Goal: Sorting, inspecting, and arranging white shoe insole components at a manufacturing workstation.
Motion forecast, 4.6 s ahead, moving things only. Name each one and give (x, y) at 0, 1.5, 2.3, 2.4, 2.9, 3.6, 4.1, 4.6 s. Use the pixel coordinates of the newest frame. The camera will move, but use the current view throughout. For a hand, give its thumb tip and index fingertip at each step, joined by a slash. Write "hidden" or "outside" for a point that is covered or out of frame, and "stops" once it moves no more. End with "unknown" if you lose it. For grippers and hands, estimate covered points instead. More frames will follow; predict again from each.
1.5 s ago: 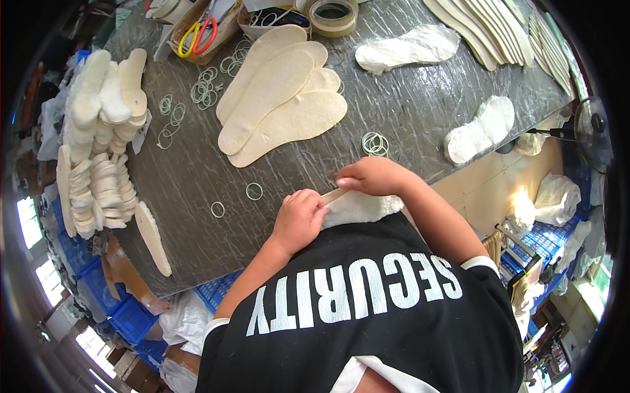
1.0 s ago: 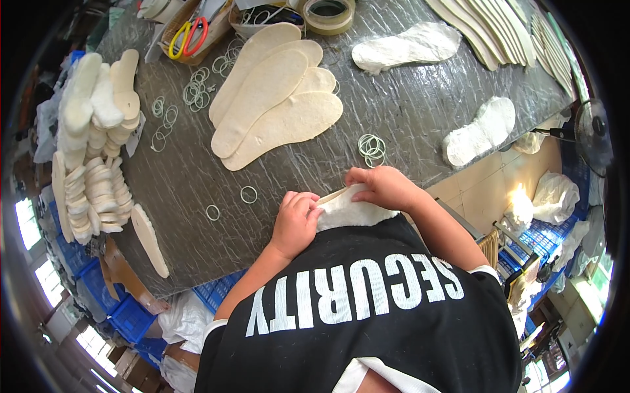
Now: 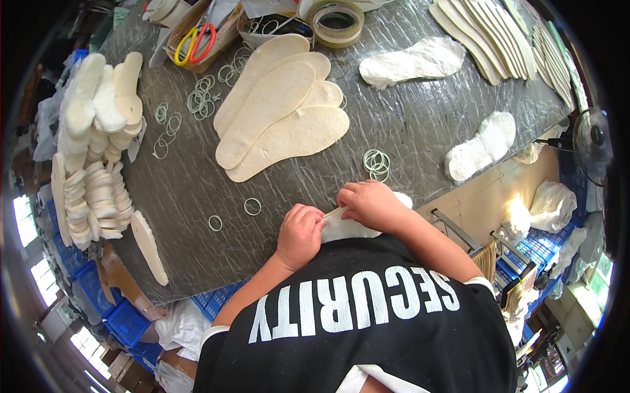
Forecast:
beige insole with white fleece lining: (345, 222) (345, 226) (337, 224) (336, 224) (337, 222) (330, 220) (332, 224) (335, 226)
left hand: (320, 224)/(318, 223) (320, 223)/(316, 222) (311, 226)/(308, 220) (311, 228)/(308, 221) (317, 222)/(311, 222) (297, 220)/(295, 214) (312, 226)/(309, 222) (314, 229)/(310, 228)

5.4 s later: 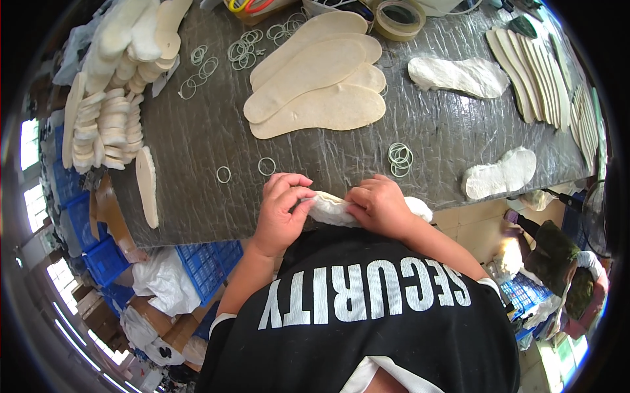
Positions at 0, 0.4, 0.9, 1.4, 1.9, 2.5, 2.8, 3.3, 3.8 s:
beige insole with white fleece lining: (345, 210) (345, 213) (343, 216) (341, 217) (347, 212) (346, 215) (350, 216) (362, 222) (391, 241)
left hand: (312, 202)/(309, 195) (323, 208)/(318, 205) (322, 213)/(321, 208) (323, 217)/(324, 213) (322, 208)/(325, 201) (318, 201)/(314, 201) (324, 209)/(321, 194) (352, 235)/(339, 200) (375, 256)/(369, 246)
right hand: (348, 211)/(353, 204) (347, 215)/(351, 208) (341, 218)/(344, 209) (342, 219)/(347, 211) (341, 209)/(348, 203) (345, 211)/(350, 204) (349, 213)/(353, 207) (371, 219)/(369, 210) (396, 240)/(405, 235)

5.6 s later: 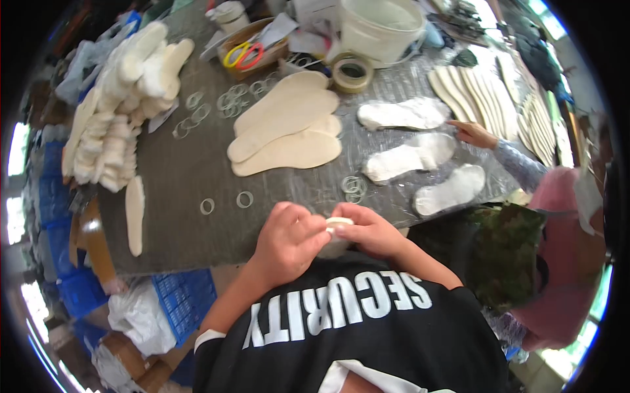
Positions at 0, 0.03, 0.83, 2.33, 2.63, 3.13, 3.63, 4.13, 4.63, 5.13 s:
beige insole with white fleece lining: (337, 230) (337, 229) (330, 231) (302, 228) (296, 226) (309, 227) (285, 204) (279, 177) (268, 166) (274, 195)
left hand: (317, 240)/(322, 233) (322, 243)/(328, 237) (348, 250)/(347, 220) (322, 258)/(317, 233) (308, 249)/(310, 240) (303, 260)/(291, 208) (279, 213)/(275, 207) (269, 182)/(271, 177) (268, 161)/(264, 144) (228, 175)/(228, 162)
right hand: (337, 227)/(329, 222) (338, 228)/(332, 226) (348, 225)/(339, 226) (348, 246)/(342, 245) (345, 250)/(340, 244) (338, 227)/(336, 219) (300, 177)/(289, 176) (284, 180)/(275, 174) (285, 189)/(287, 183) (292, 198)/(298, 194)

